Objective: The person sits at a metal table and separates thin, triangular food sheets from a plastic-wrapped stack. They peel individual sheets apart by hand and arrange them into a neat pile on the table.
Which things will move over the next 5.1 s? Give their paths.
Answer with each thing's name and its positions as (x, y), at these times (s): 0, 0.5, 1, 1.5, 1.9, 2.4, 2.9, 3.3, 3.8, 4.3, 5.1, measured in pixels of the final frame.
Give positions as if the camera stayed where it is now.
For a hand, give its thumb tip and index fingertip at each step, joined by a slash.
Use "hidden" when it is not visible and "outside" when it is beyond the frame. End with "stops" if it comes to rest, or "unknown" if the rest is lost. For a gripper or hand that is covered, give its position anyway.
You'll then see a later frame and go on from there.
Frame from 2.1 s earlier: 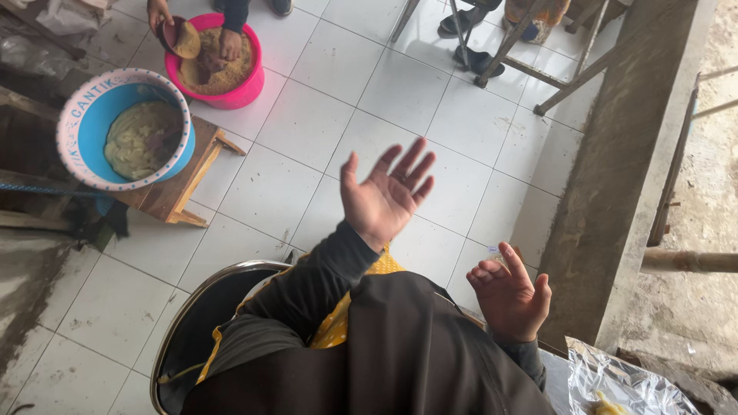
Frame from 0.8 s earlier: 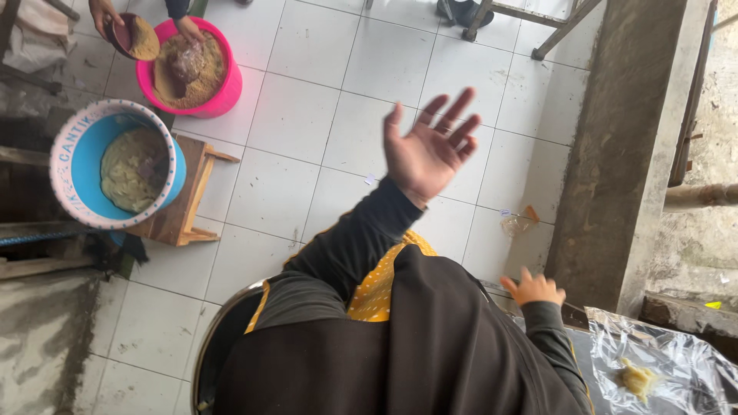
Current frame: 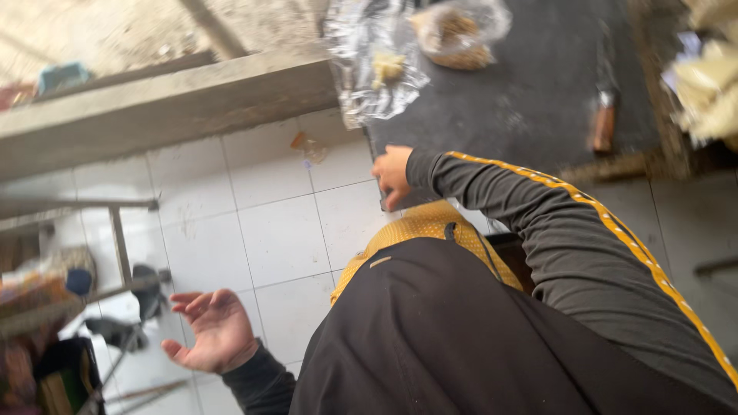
small paper label: hidden hidden hidden (685, 66) (571, 284) (570, 330) (622, 176) (638, 100) (626, 83) stops
plastic bag of triangular pastry sheets: (706, 98) (706, 98) (706, 98) (706, 98) (706, 98) (706, 98) (706, 98) (706, 98) outside (728, 101) outside
left hand: (161, 340)/(174, 311) (402, 208)/(414, 209) (461, 187)/(445, 169) (468, 173)/(463, 160) (512, 263)/(514, 257) (518, 300)/(520, 288) (433, 274)/(430, 255) (326, 254)/(322, 243) (417, 217)/(419, 205) (621, 232)/(612, 222) outside/(718, 110)
right hand: (391, 208)/(395, 186) (528, 137)/(531, 131) (691, 52)/(697, 50) (656, 88)/(656, 86) (552, 288)/(557, 289) (538, 295)/(570, 261) (606, 149)/(639, 130) (627, 92)/(663, 70) outside outside outside

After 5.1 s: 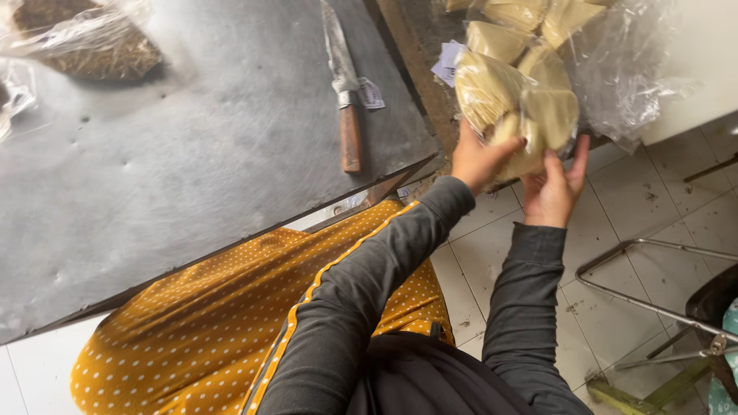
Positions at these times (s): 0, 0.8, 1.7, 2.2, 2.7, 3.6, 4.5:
plastic bag of triangular pastry sheets: (517, 110) (294, 7) (257, 15) (248, 27) (270, 26) (265, 3) (274, 13)
left hand: (519, 140)/(483, 110) (271, 5)/(246, 0) (291, 40)/(294, 19) (325, 69)/(318, 66) (368, 111)/(363, 98) (363, 98)/(363, 72) (374, 111)/(389, 77)
right hand: (547, 155)/(583, 138) (304, 51)/(366, 5) (349, 48)/outside (369, 89)/(379, 61) (378, 67)/(379, 50) (348, 62)/(343, 34) (331, 28)/(314, 4)

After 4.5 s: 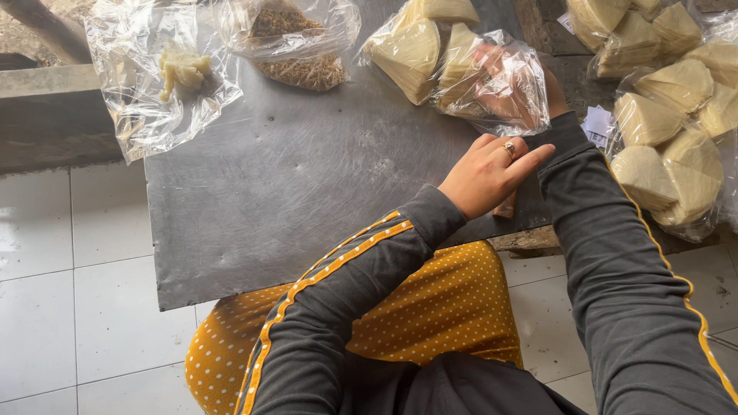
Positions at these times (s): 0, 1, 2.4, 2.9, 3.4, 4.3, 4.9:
plastic bag of triangular pastry sheets: (438, 55) (438, 59) hidden hidden (445, 70) stops
stack of triangular pastry sheets: hidden (505, 101) (385, 261) (376, 217) (377, 194) stops
gray metal table: (334, 144) (334, 144) (334, 144) (334, 144) (334, 144) (354, 157) (345, 146)
left hand: (518, 172)/(551, 146) (520, 161)/(524, 146) (347, 272)/(332, 229) (342, 221)/(317, 184) (209, 184)/(148, 170) (180, 187)/(156, 214) (183, 222)/(167, 239)
right hand: (485, 78)/(479, 53) (523, 119)/(530, 98) (410, 276)/(384, 248) (400, 250)/(393, 205) (562, 158)/(572, 145) (549, 132)/(551, 144) (553, 141)/(557, 157)

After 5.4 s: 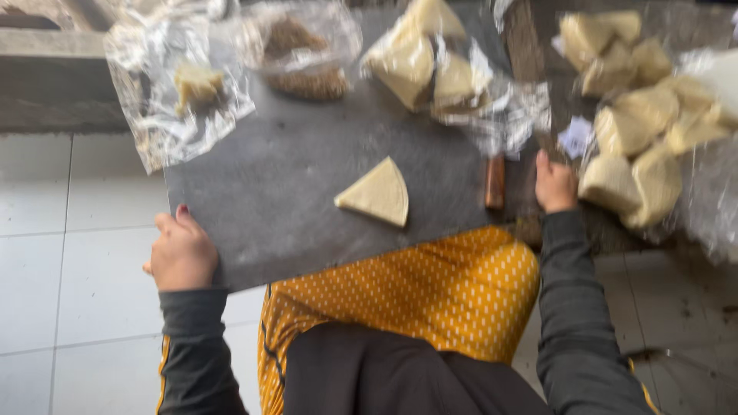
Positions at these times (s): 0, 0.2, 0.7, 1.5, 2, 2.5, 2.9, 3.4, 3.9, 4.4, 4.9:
plastic bag of triangular pastry sheets: (432, 63) (432, 63) (432, 63) (446, 111) (459, 134) stops
stack of triangular pastry sheets: (378, 195) (378, 195) (378, 195) (382, 226) (386, 226) (386, 235) (383, 222) (381, 225) (359, 219) (352, 218) (351, 219)
gray metal table: (352, 138) (351, 151) (361, 178) (359, 185) stops
left hand: (183, 209)/(177, 227) (184, 202)/(179, 216) (180, 214)/(169, 229) (383, 240)/(351, 217) (384, 237)/(364, 217) (371, 230)/(354, 209) (394, 248)/(383, 236) (387, 251)/(381, 234) (276, 213)/(275, 206) (301, 218)/(298, 217) (303, 218)/(300, 219)
right hand: (538, 150)/(542, 171) (546, 144)/(546, 163) (555, 210)/(551, 226) (440, 123)/(415, 114) (425, 211)/(427, 160) (399, 237)/(393, 217) (405, 233)/(392, 214) (405, 233)/(395, 212) (381, 264)/(357, 241) (368, 240)/(362, 231) (372, 238)/(367, 230)

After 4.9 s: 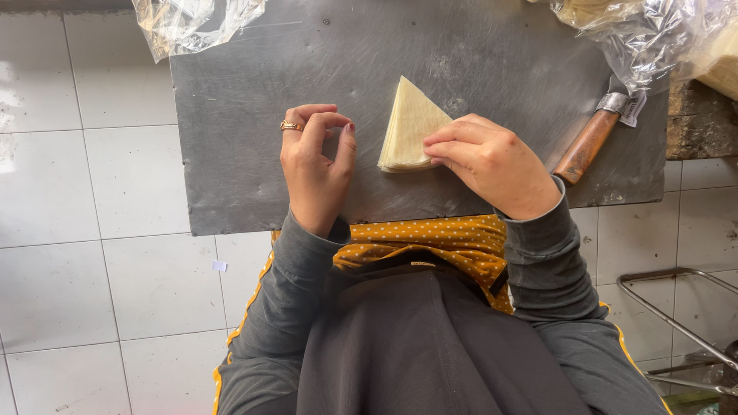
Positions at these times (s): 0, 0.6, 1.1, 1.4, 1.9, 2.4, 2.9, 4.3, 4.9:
stack of triangular pastry sheets: (413, 131) (412, 137) (428, 133) (423, 128) (298, 139) (290, 142) stops
single thin triangular pastry sheet: hidden (426, 120) (530, 150) (540, 152) (499, 85) (440, 144) (442, 143) (440, 164) (433, 169)
left hand: (348, 126)/(344, 126) (365, 128)/(353, 124) (426, 139)/(389, 120) (423, 125)/(391, 85) (302, 136)/(270, 81) (356, 166)/(361, 147) (389, 166)/(398, 152) (410, 201)/(407, 191) (400, 177)/(396, 177)
right hand: (434, 159)/(430, 148) (457, 131)/(461, 123) (572, 140)/(569, 133) (581, 142)/(575, 134) (498, 125)/(499, 112) (469, 182)/(472, 170) (464, 176)/(466, 170) (464, 195)/(467, 177) (434, 126)/(438, 123)

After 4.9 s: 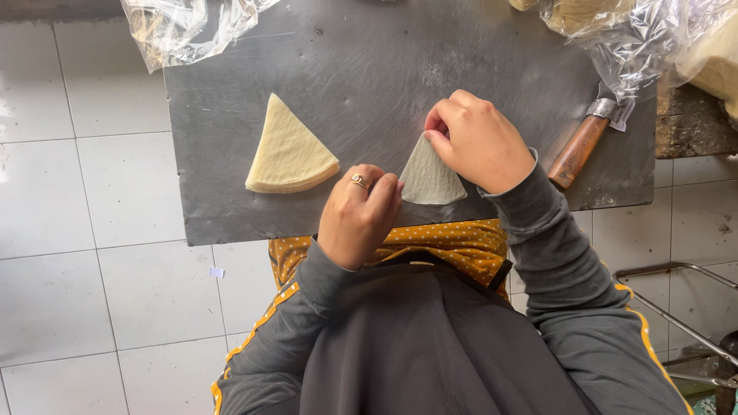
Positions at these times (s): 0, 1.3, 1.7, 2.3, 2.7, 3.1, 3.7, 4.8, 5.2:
stack of triangular pastry sheets: (288, 152) (288, 152) (288, 152) (288, 152) (288, 152) (288, 152) (277, 128) (278, 116) (280, 120)
single thin triangular pastry sheet: (430, 175) (425, 72) (425, 72) (429, 76) (430, 59) (428, 36) (407, 10) stops
left hand: (398, 183)/(393, 183) (404, 185)/(394, 191) (403, 184)/(395, 185) (400, 184)/(392, 188) (400, 186)/(393, 191) (400, 184)/(391, 189) (296, 171)/(287, 159) (292, 144)/(290, 142) (284, 140)/(282, 135)
right hand: (430, 132)/(434, 128) outside outside (436, 28)/(443, 19) (433, 4)/outside outside (341, 146)/(327, 134) (311, 117)/(304, 109) (313, 126)/(302, 114)

